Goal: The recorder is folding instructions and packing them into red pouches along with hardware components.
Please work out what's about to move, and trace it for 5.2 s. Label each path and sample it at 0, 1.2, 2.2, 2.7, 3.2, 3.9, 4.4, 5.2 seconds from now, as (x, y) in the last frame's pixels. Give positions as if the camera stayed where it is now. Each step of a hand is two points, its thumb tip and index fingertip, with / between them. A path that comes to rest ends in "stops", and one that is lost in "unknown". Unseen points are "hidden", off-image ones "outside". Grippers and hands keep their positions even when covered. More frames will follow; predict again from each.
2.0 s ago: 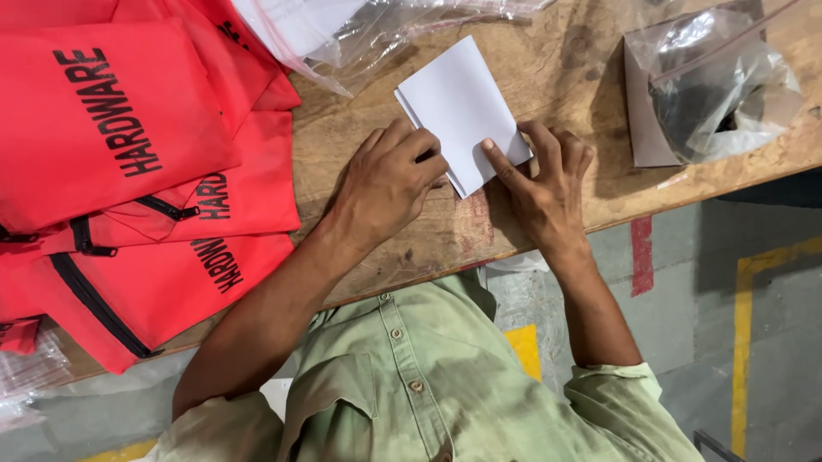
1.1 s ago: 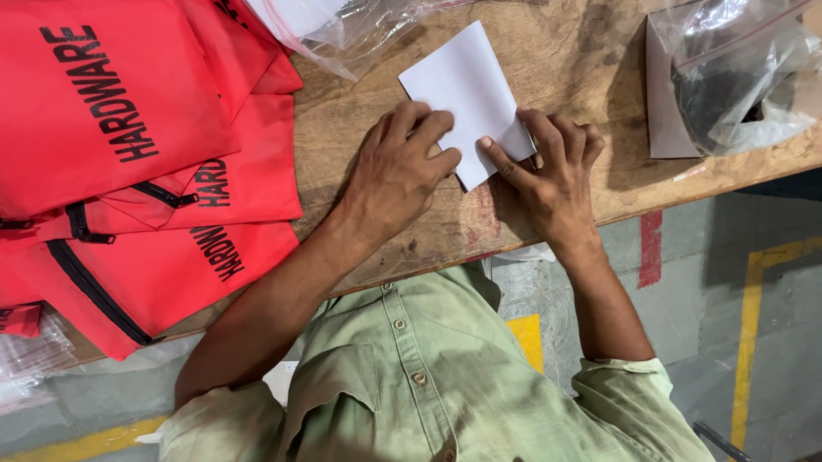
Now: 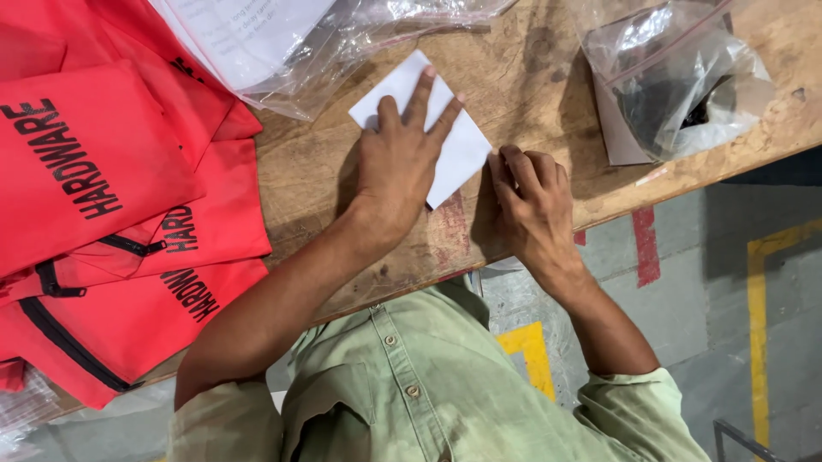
folded white instruction sheet: (421, 128) (445, 125) (511, 256) (512, 227) (530, 213) (532, 169) (516, 171) (508, 173)
small red HARDWARE zip pouch: hidden hidden outside (457, 95) (453, 102) (445, 104) (418, 123) (430, 110)
left hand: (404, 151)/(458, 103) (390, 113)/(406, 57) (471, 187)/(470, 181) (491, 191)/(485, 184) (463, 164)/(457, 156) (473, 181)/(466, 171) (486, 173)/(475, 145) (488, 163)/(488, 142)
right hand: (498, 189)/(498, 155) (468, 148)/(493, 91) (548, 19)/(531, 17) (541, 218)/(556, 164) (548, 222)/(556, 188) (546, 182)/(551, 161) (516, 188)/(537, 153) (499, 193)/(496, 179)

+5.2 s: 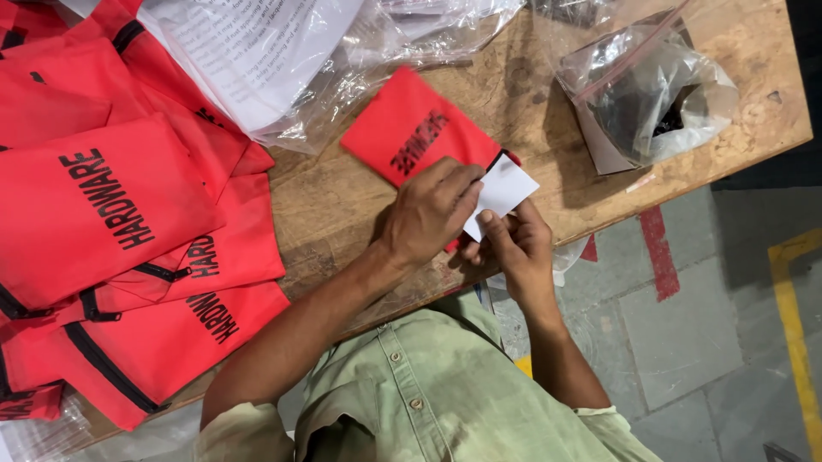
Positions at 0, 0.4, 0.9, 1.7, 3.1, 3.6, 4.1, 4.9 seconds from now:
small red HARDWARE zip pouch: (420, 144) (430, 151) (438, 154) (430, 144) (437, 149) (447, 145) (458, 157) (450, 171)
left hand: (477, 187)/(476, 168) (476, 198)/(480, 178) (478, 201)/(483, 181) (462, 175)/(459, 163) (465, 184)/(467, 167) (469, 183)/(471, 168) (474, 192)/(477, 175) (462, 201)/(464, 187)
right hand: (491, 214)/(489, 201) (478, 211)/(471, 205) (471, 214)/(465, 221) (464, 201)/(481, 169) outside outside outside (664, 22)/(660, 17)

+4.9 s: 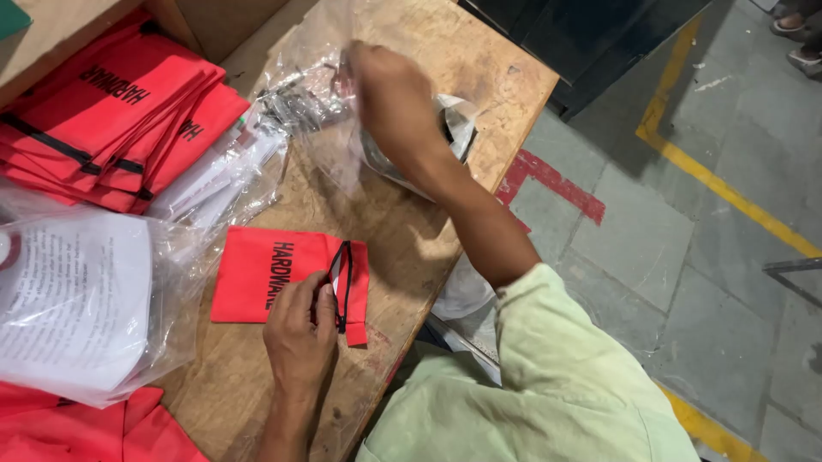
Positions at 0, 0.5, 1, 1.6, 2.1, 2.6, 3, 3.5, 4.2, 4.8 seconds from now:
small red HARDWARE zip pouch: (290, 278) (269, 263) (270, 267) (259, 270) (257, 272) (258, 274) (257, 293) stops
bunch of small black screws: hidden hidden hidden hidden hidden (433, 70) (309, 263) (269, 288) (259, 286) (261, 285)
left hand: (326, 287)/(321, 274) (311, 268)/(305, 268) (308, 277)/(308, 279) (310, 276)/(305, 275) (311, 276)/(307, 279) (303, 269)/(297, 259) (226, 279)/(278, 243) (208, 292)/(256, 247) (190, 298)/(238, 244) (189, 300)/(240, 245)
right hand: (364, 64)/(358, 63) (372, 255)/(374, 250) (324, 260)/(324, 253) (435, 118)/(429, 110) (440, 119)/(424, 105) (425, 82)/(422, 68) (315, 272)/(297, 264) (265, 254)/(247, 254) (267, 204)/(259, 217) (267, 240)/(263, 249)

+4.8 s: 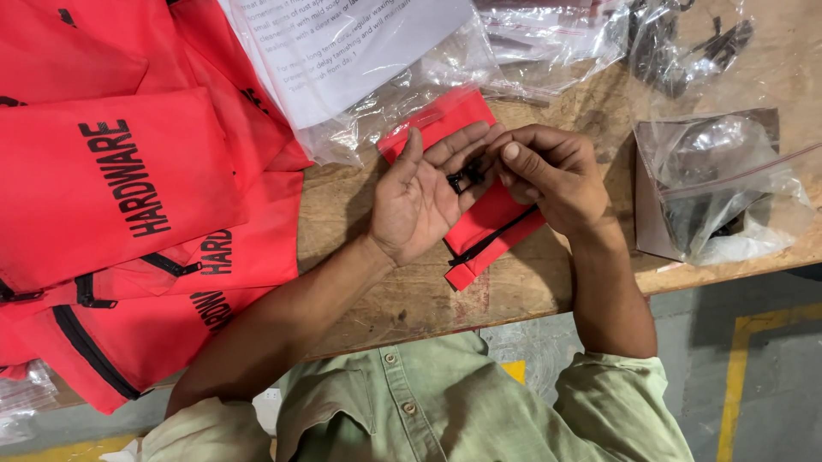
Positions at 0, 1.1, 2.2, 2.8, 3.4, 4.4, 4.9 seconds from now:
small red HARDWARE zip pouch: (462, 184) (462, 184) (462, 184) (462, 184) (462, 184) (462, 184) (479, 165)
bunch of small black screws: (465, 177) (455, 188) (485, 179) (467, 181) (471, 181) (526, 197) (569, 246)
left hand: (409, 128)/(488, 127) (403, 131)/(489, 129) (437, 134)/(505, 129) (416, 134)/(490, 129) (430, 138)/(499, 130) (516, 212)/(554, 152) (506, 218)/(499, 201)
right hand: (514, 148)/(496, 150) (491, 172)/(474, 177) outside (480, 181)/(485, 152) (495, 165)/(498, 148) (550, 171)/(520, 155) (609, 233)/(570, 214)

